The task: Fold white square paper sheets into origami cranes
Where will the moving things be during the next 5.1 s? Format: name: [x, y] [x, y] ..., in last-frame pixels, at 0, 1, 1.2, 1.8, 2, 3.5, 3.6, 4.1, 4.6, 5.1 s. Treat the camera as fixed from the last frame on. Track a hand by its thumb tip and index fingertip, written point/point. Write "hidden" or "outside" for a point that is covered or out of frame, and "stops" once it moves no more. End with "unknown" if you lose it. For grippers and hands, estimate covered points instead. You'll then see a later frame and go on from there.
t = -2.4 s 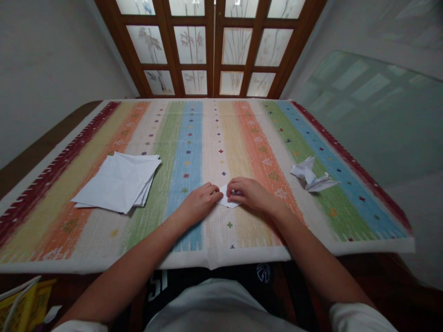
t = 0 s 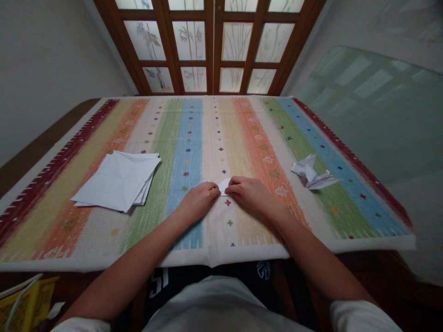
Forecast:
right hand: [229, 193]/[226, 197] [232, 194]/[224, 196] [229, 186]/[222, 182] [228, 182]/[224, 184] [228, 182]/[225, 185] [231, 188]/[229, 193] [231, 189]/[229, 194] [231, 191]/[228, 194] [232, 191]/[230, 193] [234, 197]/[234, 195]

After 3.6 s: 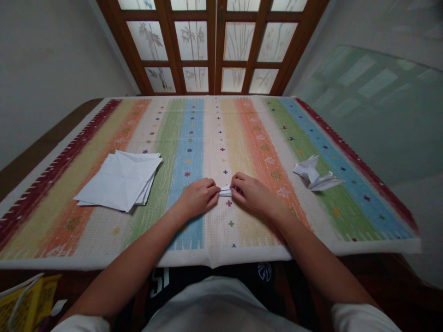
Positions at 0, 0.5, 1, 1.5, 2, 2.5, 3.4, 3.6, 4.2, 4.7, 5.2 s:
white origami paper crane: [226, 191] [225, 191] [225, 190] [228, 190] [230, 191] [230, 192] [222, 172] [225, 173] [222, 177] [222, 179] [222, 185]
left hand: [218, 193]/[219, 194] [214, 193]/[213, 197] [214, 192]/[214, 197] [222, 197]/[222, 198] [225, 194]/[224, 195] [225, 195]/[225, 197] [218, 183]/[213, 178] [222, 187]/[214, 181] [224, 189]/[213, 184] [220, 184]/[214, 185] [217, 183]/[217, 180]
right hand: [232, 190]/[231, 194] [232, 191]/[229, 194] [233, 192]/[231, 193] [236, 197]/[235, 196] [234, 189]/[233, 192] [236, 192]/[233, 191] [246, 165]/[253, 166] [229, 180]/[231, 179] [227, 179]/[228, 185] [223, 181]/[225, 181] [222, 184]/[225, 183]

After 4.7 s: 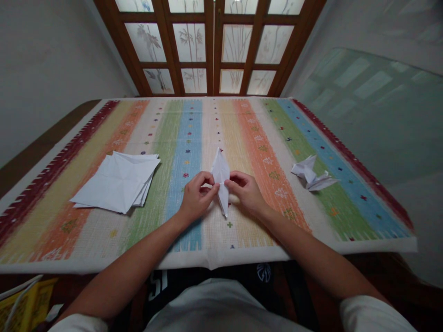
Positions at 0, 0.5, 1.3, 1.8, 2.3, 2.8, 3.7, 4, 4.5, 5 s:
white origami paper crane: [221, 180] [220, 186] [220, 186] [220, 183] [221, 187] [222, 189] [223, 184] [214, 181] [216, 187] [221, 185]
left hand: [218, 185]/[212, 186] [216, 184]/[216, 180] [219, 193]/[219, 184] [217, 187]/[218, 188] [222, 187]/[209, 179] [225, 192]/[219, 189] [222, 188]/[219, 190] [217, 181]/[210, 180] [215, 183]/[213, 183] [223, 196]/[221, 188]
right hand: [222, 182]/[223, 182] [220, 185]/[224, 184] [226, 191]/[220, 187] [224, 187]/[222, 187] [222, 185]/[225, 172] [218, 186]/[221, 186] [219, 186]/[221, 184] [225, 192]/[211, 183] [220, 195]/[215, 189] [224, 190]/[222, 189]

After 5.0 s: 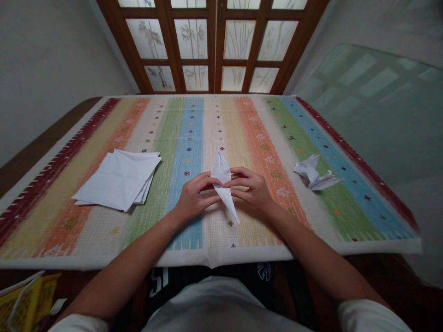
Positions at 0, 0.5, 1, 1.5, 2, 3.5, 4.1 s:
white origami paper crane: [222, 184] [222, 175] [221, 174] [223, 179] [224, 183] [221, 174] [220, 176]
left hand: [224, 195]/[223, 187] [219, 189]/[223, 188] [222, 186]/[215, 183] [227, 193]/[218, 177] [228, 197]/[224, 192] [219, 188]/[218, 184] [223, 192]/[217, 178]
right hand: [226, 189]/[223, 188] [225, 189]/[224, 190] [220, 186]/[228, 178] [219, 187]/[221, 187] [218, 187]/[220, 185] [222, 188]/[225, 186] [222, 184]/[225, 174]

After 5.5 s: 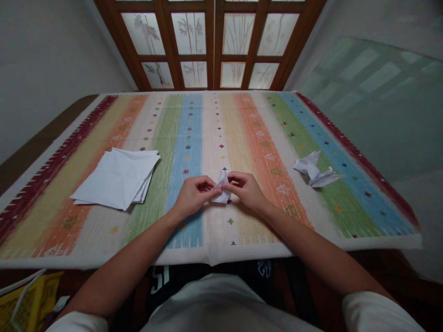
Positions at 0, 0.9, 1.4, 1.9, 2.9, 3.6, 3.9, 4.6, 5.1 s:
left hand: [224, 192]/[217, 192] [226, 201]/[225, 197] [226, 201]/[223, 199] [227, 202]/[222, 200] [226, 202]/[221, 201] [228, 203]/[221, 201] [223, 195]/[216, 191] [219, 186]/[216, 192] [208, 177]/[203, 184]
right hand: [218, 186]/[221, 187] [228, 178]/[228, 176] [228, 178]/[230, 177] [228, 182]/[232, 180] [226, 182]/[233, 181] [226, 180]/[244, 179] [226, 176]/[236, 174] [226, 181]/[227, 175] [224, 180]/[229, 178]

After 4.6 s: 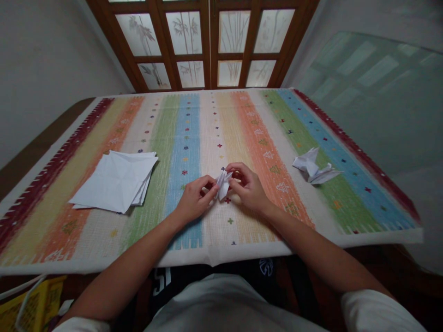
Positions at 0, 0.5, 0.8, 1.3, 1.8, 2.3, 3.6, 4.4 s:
white origami paper crane: [223, 184] [215, 182] [213, 179] [213, 181] [216, 179] [218, 180] [219, 180] [217, 175]
left hand: [218, 186]/[215, 192] [207, 178]/[202, 184] [205, 178]/[199, 167] [204, 178]/[200, 173] [207, 175]/[195, 175] [211, 183]/[205, 179] [211, 183]/[197, 178] [206, 176]/[191, 175]
right hand: [224, 181]/[225, 175] [223, 180]/[228, 178] [223, 180]/[221, 178] [223, 181]/[222, 179] [225, 178]/[228, 174] [225, 179]/[227, 177] [227, 178]/[226, 173] [235, 170]/[232, 160]

